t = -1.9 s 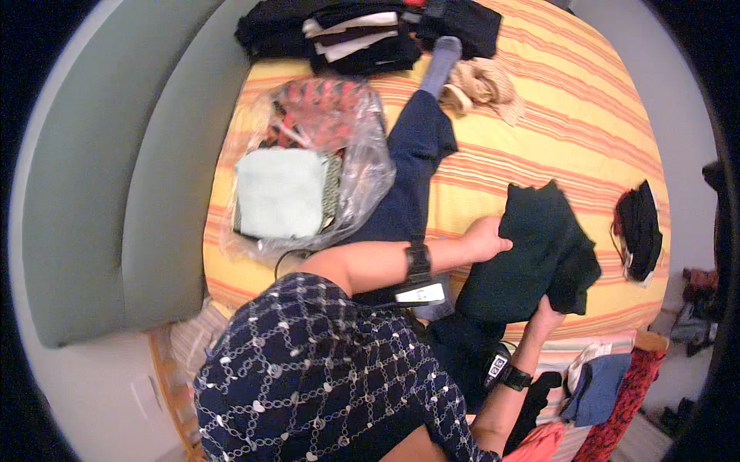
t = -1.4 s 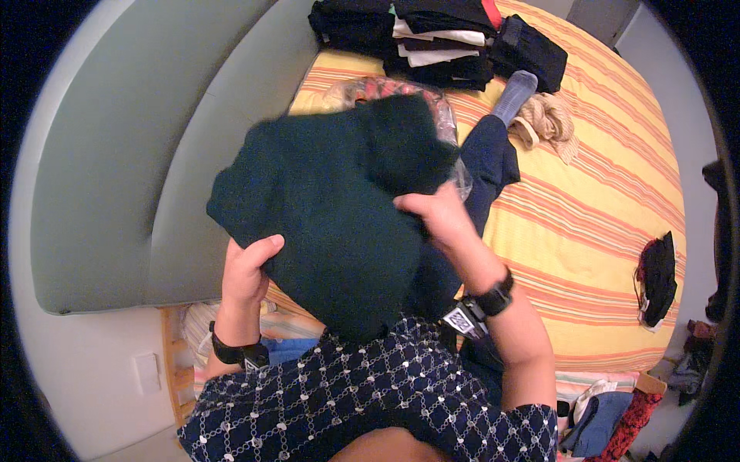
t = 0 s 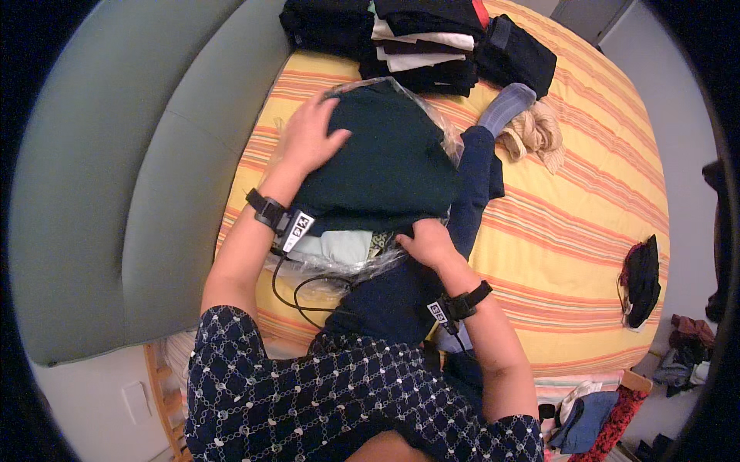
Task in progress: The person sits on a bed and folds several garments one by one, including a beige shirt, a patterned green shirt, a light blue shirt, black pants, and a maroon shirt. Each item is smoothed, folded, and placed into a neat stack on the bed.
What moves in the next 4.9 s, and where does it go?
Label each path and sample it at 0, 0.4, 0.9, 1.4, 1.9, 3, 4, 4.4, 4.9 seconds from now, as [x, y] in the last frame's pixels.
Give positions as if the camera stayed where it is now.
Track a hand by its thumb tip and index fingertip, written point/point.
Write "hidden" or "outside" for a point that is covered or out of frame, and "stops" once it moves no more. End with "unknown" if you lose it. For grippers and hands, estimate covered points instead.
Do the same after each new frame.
folded dark green sweater: [372, 159] [358, 141] [352, 146] [357, 153] [310, 163] [382, 183] stops
clear plastic bag: [364, 256] [364, 249] [404, 188] [414, 175] [427, 113] [430, 149] stops
black pants: [642, 280] [642, 280] [642, 280] [642, 280] [642, 280] [642, 280] [642, 280] [641, 278] [617, 297]
left hand: [344, 132]/[334, 100] [425, 204]/[440, 152] [352, 168]/[358, 145] [357, 207]/[379, 172] [382, 213]/[392, 180] [544, 286]/[563, 270] [511, 302]/[536, 287] [510, 304]/[529, 297] [520, 299]/[533, 289]
right hand: [398, 240]/[416, 237] [392, 236]/[390, 223] [443, 196]/[450, 188] [447, 142]/[440, 127] [432, 168]/[395, 83] unknown

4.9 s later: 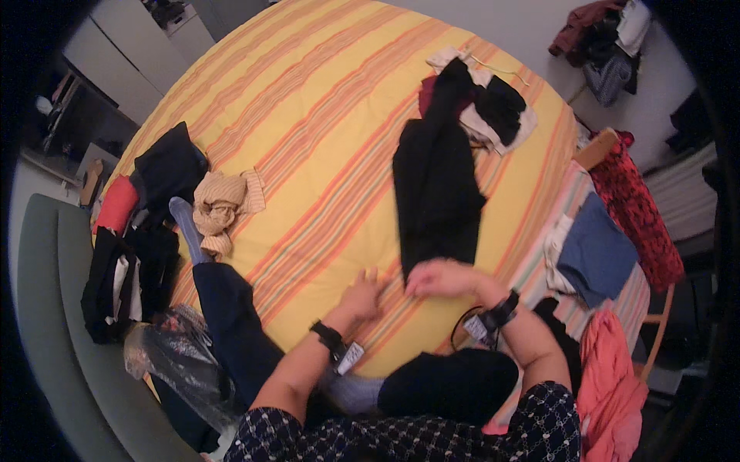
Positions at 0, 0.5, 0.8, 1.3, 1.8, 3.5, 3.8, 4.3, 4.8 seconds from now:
black pants: [439, 185] [391, 302] [323, 334] [249, 346] [250, 359] [384, 231] [368, 275] [384, 268] [387, 277]
left hand: [380, 301]/[384, 275] [355, 294]/[358, 278] [240, 329]/[235, 300] [159, 368]/[160, 344] [122, 376]/[123, 351] [225, 290]/[225, 286] [248, 308]/[251, 309] [252, 282]/[251, 283] [213, 283]/[209, 274]
right hand: [420, 287]/[417, 289] [391, 407]/[383, 383] [365, 367]/[363, 344] [329, 335]/[330, 333] [375, 318]/[382, 311] [578, 280]/[581, 269] [530, 327]/[536, 318] [503, 303]/[509, 296] [520, 303]/[541, 291]

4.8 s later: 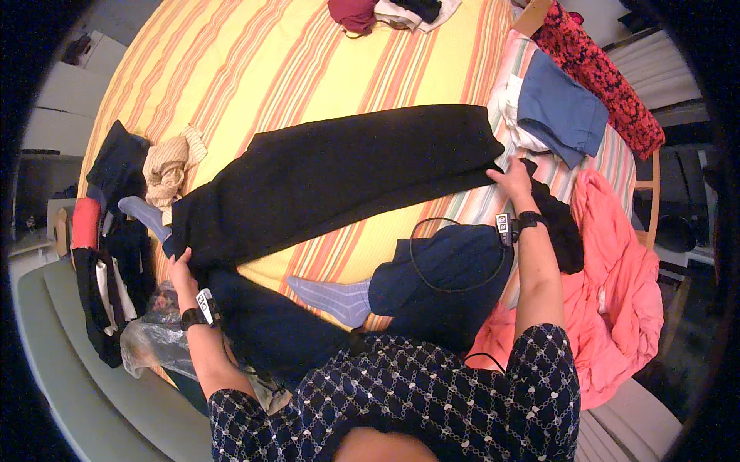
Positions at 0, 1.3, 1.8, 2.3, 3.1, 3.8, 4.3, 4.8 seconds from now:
black pants: [341, 173] [307, 186] [329, 175] [358, 171] [342, 187] [346, 153] [333, 193] [344, 190]
left hand: [187, 247]/[182, 241] [194, 256]/[185, 260] [201, 244]/[195, 249] [256, 245]/[258, 249] [180, 185]/[190, 174] [270, 230]/[259, 219] [222, 275]/[212, 265] [214, 178]/[195, 171]
right hand: [492, 172]/[512, 158] [493, 163]/[494, 165] [555, 110]/[564, 106] [565, 139]/[569, 137] [599, 100]/[596, 97] [475, 173]/[454, 145] [434, 251]/[435, 231] [502, 126]/[506, 102]

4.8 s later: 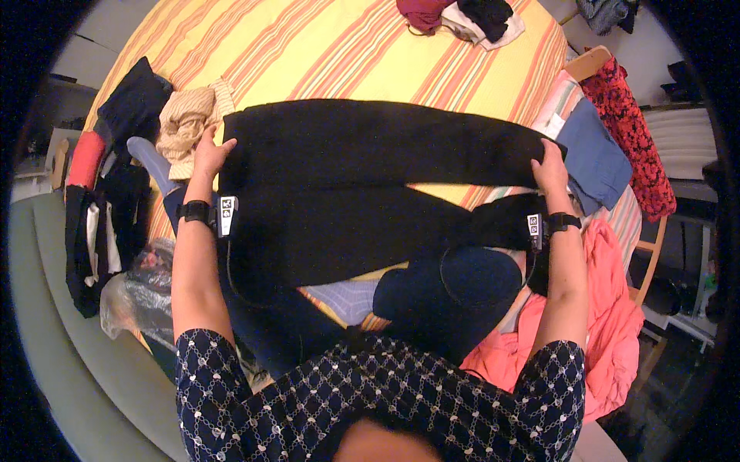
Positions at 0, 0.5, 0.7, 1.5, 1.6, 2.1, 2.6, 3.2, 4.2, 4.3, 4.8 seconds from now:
black pants: [370, 185] [363, 157] [369, 154] [381, 176] [384, 180] [389, 119] [388, 120] [362, 126] [279, 144] [269, 147] [288, 148]
left hand: [232, 140]/[214, 128] [215, 112]/[215, 108] [237, 125]/[233, 102] [244, 263]/[248, 256] [220, 256]/[228, 250] [216, 108]/[214, 98] [216, 178]/[207, 183] [218, 173]/[225, 167] [232, 186]/[241, 177] [229, 188]/[240, 178] [237, 177]/[246, 171]
right hand: [535, 160]/[546, 139] [537, 119]/[537, 115] [506, 138]/[508, 115] [541, 225]/[544, 227] [569, 217]/[570, 214] [561, 114]/[558, 114] [520, 125]/[519, 139] [533, 128]/[530, 136] [315, 104]/[322, 86] [268, 130]/[272, 108] [388, 140]/[407, 134]

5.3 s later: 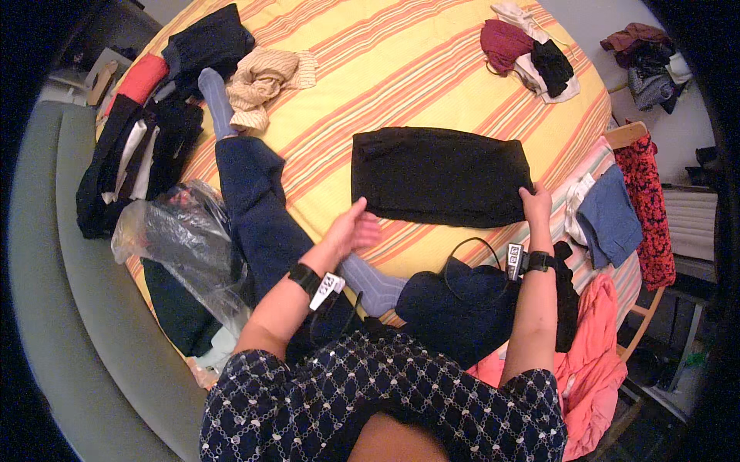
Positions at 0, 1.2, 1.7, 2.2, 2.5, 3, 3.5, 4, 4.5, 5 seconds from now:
black pants: [439, 177] [514, 168] [614, 213] [614, 204] stops
maroon shirt: [504, 44] [504, 44] [504, 44] [506, 45] [505, 46] [443, 177] [431, 124] [400, 201] [391, 211] [398, 218]
left hand: [360, 200]/[375, 221] [415, 186]/[418, 186] [408, 213]/[401, 165] [409, 222]/[404, 173] [411, 222]/[406, 176] [391, 164]/[391, 166] [244, 104]/[246, 96] [291, 244]/[290, 242] [309, 271]/[306, 276] [326, 203]/[321, 167]
right hand: [521, 188]/[527, 189] [521, 167]/[520, 154] [591, 240]/[586, 240] [502, 77]/[512, 69] [486, 79]/[486, 77] [467, 222]/[463, 224] [613, 162]/[607, 156] [537, 225]/[539, 226] [502, 207]/[509, 201] [390, 262]/[388, 252]

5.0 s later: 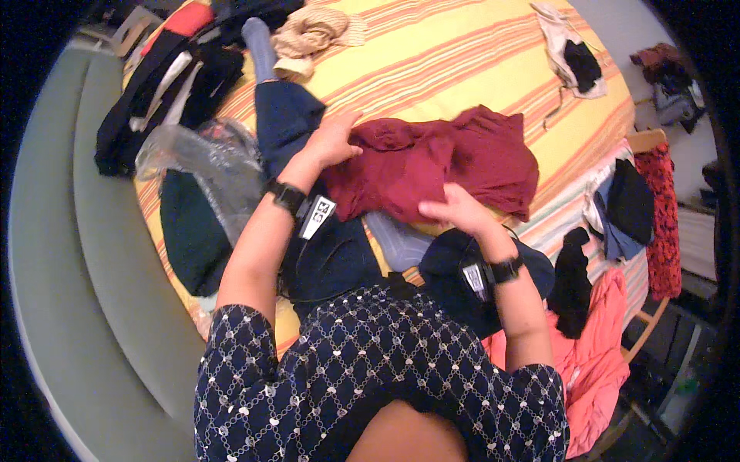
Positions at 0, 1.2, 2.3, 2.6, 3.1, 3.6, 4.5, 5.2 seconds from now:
maroon shirt: [434, 164] [494, 102] [465, 148] [455, 142] [450, 144] [450, 143] [466, 141] [464, 120]
left hand: [359, 151]/[359, 117] outside [352, 137]/[349, 142] [336, 114]/[335, 118] [341, 105]/[337, 99] [346, 128]/[329, 121] [399, 182]/[408, 159] [393, 125]/[388, 132]
right hand: [420, 207]/[418, 201] [682, 229]/[679, 217] [610, 216]/[606, 214] [554, 126]/[547, 118] [480, 201]/[491, 184] [499, 177]/[498, 177] [552, 219]/[542, 203] [547, 160]/[550, 156]

